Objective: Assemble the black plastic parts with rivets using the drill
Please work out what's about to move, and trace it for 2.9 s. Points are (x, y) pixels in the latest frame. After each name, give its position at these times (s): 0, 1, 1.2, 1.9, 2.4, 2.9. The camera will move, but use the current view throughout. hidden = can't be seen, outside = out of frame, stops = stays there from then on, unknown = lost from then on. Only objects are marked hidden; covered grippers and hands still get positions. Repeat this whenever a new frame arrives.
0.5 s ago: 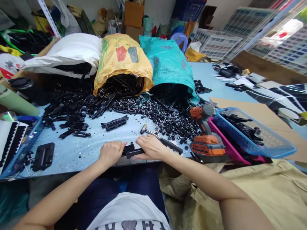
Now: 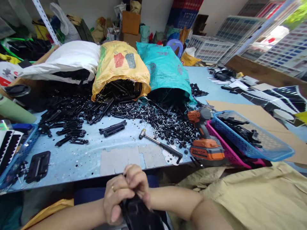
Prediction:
long black plastic part: (113, 129) (113, 129) (116, 133) (114, 133) (122, 137) (123, 138)

